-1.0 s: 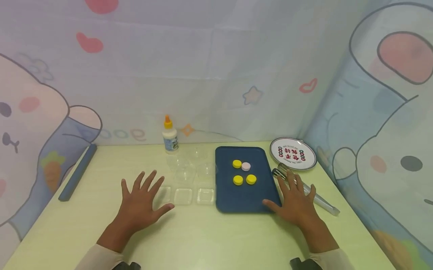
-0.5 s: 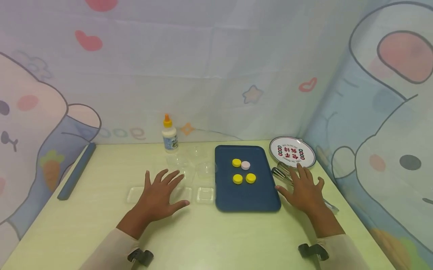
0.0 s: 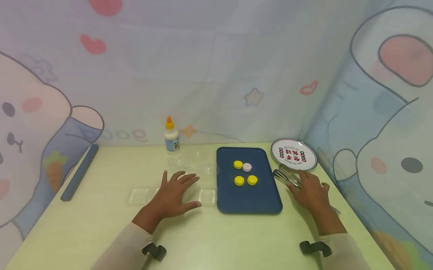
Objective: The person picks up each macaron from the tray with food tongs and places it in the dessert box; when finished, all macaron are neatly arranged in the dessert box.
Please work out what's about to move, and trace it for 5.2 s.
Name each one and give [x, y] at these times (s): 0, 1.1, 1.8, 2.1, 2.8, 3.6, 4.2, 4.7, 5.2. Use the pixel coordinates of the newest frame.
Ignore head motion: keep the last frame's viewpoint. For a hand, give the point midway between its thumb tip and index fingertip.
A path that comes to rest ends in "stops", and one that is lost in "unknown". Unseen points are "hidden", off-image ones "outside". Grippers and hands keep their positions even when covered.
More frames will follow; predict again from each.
metal food tongs: [306, 191] [305, 190] [305, 189] [304, 188] [298, 185] [286, 190] [283, 190] stops
right hand: [286, 174] [290, 181] [290, 180] [289, 178] [282, 175] [271, 181] [268, 182] stops

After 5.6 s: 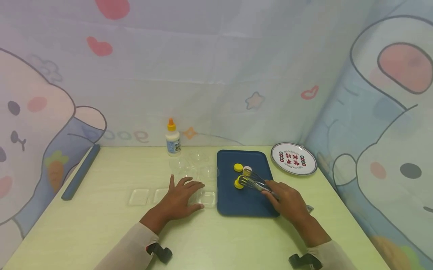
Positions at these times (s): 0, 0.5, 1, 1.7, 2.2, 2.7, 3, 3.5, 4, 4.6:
metal food tongs: [274, 193] [260, 194] [246, 196] [241, 198] [239, 198] [240, 198] [241, 196] [250, 195] [259, 195] [266, 195]
yellow macaron: [242, 180] [227, 185] [213, 190] [208, 194] [207, 195] stops
right hand: [260, 184] [247, 188] [233, 190] [226, 193] [224, 193] [224, 193] [226, 191] [235, 187] [245, 186] [252, 184]

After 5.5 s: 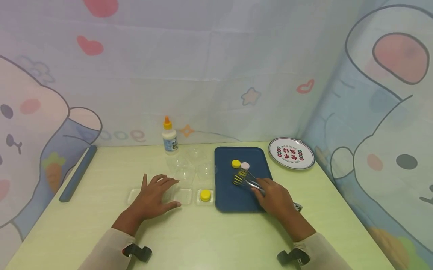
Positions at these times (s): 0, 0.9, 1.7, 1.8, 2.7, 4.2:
metal food tongs: [265, 192] [263, 190] [246, 188] [243, 190] [221, 192] [211, 196]
yellow macaron: [237, 180] [234, 177] [217, 176] [213, 178] [190, 184] [182, 192]
right hand: [251, 182] [249, 180] [233, 180] [230, 181] [209, 186] [199, 191]

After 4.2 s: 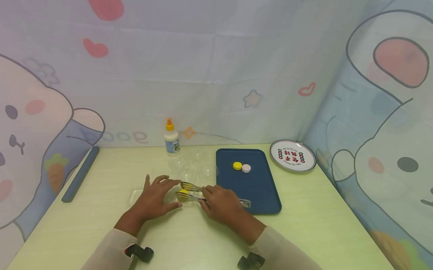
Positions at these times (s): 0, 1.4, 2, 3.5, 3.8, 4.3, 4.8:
metal food tongs: [212, 197] [230, 192] [246, 185] [256, 181] stops
left hand: [182, 189] [164, 187] stops
right hand: [200, 192] [217, 183] [235, 175] [243, 169] stops

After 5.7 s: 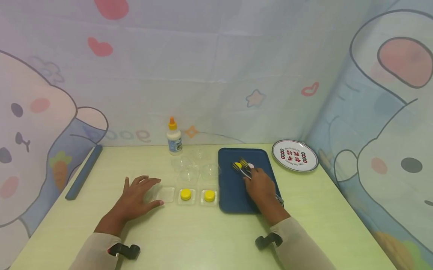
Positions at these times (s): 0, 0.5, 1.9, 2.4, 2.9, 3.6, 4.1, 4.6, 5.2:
metal food tongs: [257, 182] [259, 182] [249, 176] [236, 179] [224, 182] [207, 187] [199, 191] [195, 192] [193, 191]
yellow macaron: [237, 165] [239, 165] [224, 157] [210, 160] [198, 167] [180, 175] [172, 183] [167, 188] [165, 189]
right hand: [244, 171] [247, 172] [237, 169] [225, 172] [213, 176] [198, 181] [190, 185] [185, 187] [184, 186]

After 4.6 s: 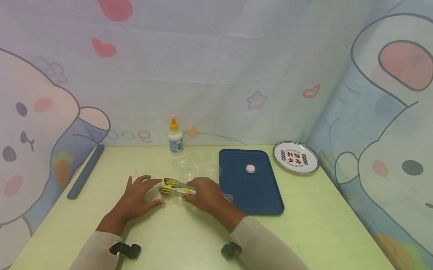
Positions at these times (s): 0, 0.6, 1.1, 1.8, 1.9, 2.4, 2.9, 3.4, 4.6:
metal food tongs: [196, 193] [194, 191] [197, 191] [218, 185] [223, 184] [238, 185] [250, 183] [268, 183] [272, 184]
left hand: [165, 187] [166, 187] [162, 186] [148, 185] stops
right hand: [186, 187] [184, 187] [187, 185] [208, 180] [212, 179] [227, 180] [242, 176] [257, 174] [262, 175]

